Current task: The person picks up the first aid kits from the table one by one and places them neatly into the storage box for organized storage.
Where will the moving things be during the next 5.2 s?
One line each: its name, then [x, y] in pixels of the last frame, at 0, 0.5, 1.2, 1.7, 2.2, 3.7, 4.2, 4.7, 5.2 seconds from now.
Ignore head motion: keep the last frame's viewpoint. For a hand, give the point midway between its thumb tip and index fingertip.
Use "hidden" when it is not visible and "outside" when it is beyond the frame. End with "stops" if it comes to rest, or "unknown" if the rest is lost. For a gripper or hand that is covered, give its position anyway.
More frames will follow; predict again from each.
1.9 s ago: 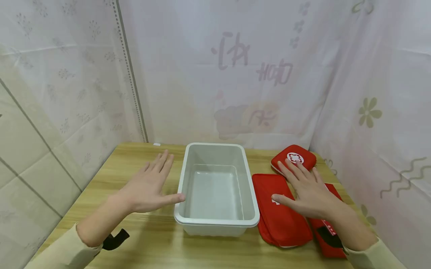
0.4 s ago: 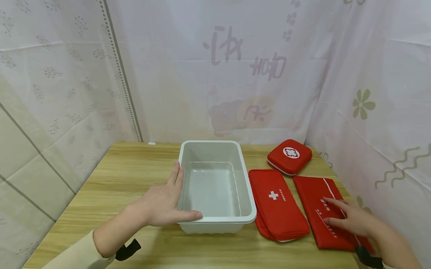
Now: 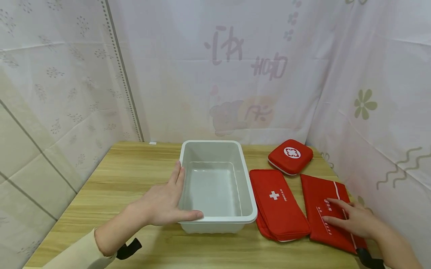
flat red pouch with white stripe: [330, 211] [329, 212] [328, 212] [337, 200] [336, 182] [280, 143] [241, 144] [216, 156] [212, 168]

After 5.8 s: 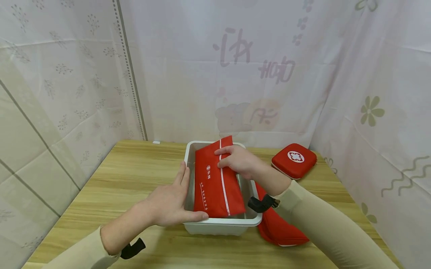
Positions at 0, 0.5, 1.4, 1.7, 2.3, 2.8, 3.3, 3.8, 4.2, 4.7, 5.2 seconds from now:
flat red pouch with white stripe: [215, 179] [210, 184] [215, 188] [216, 190] stops
red soft first aid bag with white cross: [278, 219] [278, 219] [278, 219] [278, 219] [278, 219] [278, 219] [284, 207] [285, 211] [288, 215] stops
right hand: [222, 159] [216, 166] [225, 169] [231, 168] [256, 151] [281, 171] [288, 194] [289, 200] [293, 204] [300, 194] [296, 192]

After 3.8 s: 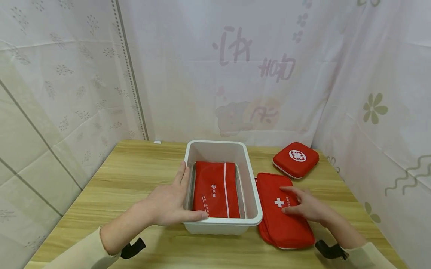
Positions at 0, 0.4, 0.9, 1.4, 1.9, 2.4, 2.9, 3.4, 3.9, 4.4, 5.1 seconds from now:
red soft first aid bag with white cross: [284, 210] [287, 214] [290, 215] [288, 216] [286, 217] [286, 213] [287, 204] [288, 197] [288, 184] [291, 164] [283, 142]
right hand: [290, 199] [294, 203] [302, 193] [298, 191] [292, 192] [296, 187] [302, 179] [304, 173] [309, 160] [317, 141] [312, 117]

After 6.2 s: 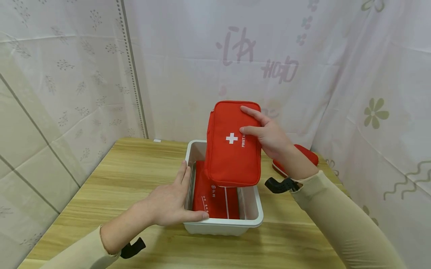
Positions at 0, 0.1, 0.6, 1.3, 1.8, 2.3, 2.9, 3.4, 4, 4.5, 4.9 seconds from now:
red soft first aid bag with white cross: [233, 143] [230, 145] [220, 165] [212, 178] [207, 184] [212, 187] [214, 189] stops
right hand: [248, 117] [244, 119] [229, 138] [218, 154] [215, 161] [223, 164] [232, 162] [239, 149] [275, 144] [301, 157] [308, 162]

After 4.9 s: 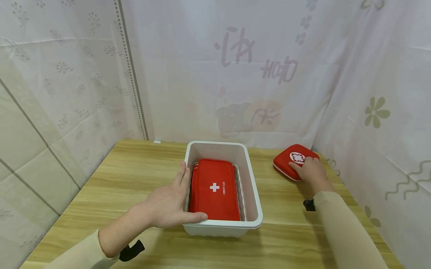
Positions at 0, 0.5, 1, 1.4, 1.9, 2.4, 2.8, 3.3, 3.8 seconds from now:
red hard first aid case with round emblem: [296, 162] [293, 165] [288, 172] [285, 180] [285, 190] [284, 197] stops
right hand: [309, 162] [306, 167] [302, 175] [300, 185] [298, 195] [298, 202] [299, 188] [295, 177] [293, 174]

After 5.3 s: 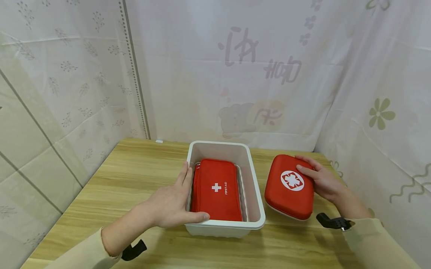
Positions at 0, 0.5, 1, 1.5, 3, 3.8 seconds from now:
red hard first aid case with round emblem: [290, 187] [294, 181] [293, 180] [282, 174] [221, 173] [214, 180]
right hand: [304, 162] [309, 155] [306, 151] [294, 144] [227, 142] [222, 150]

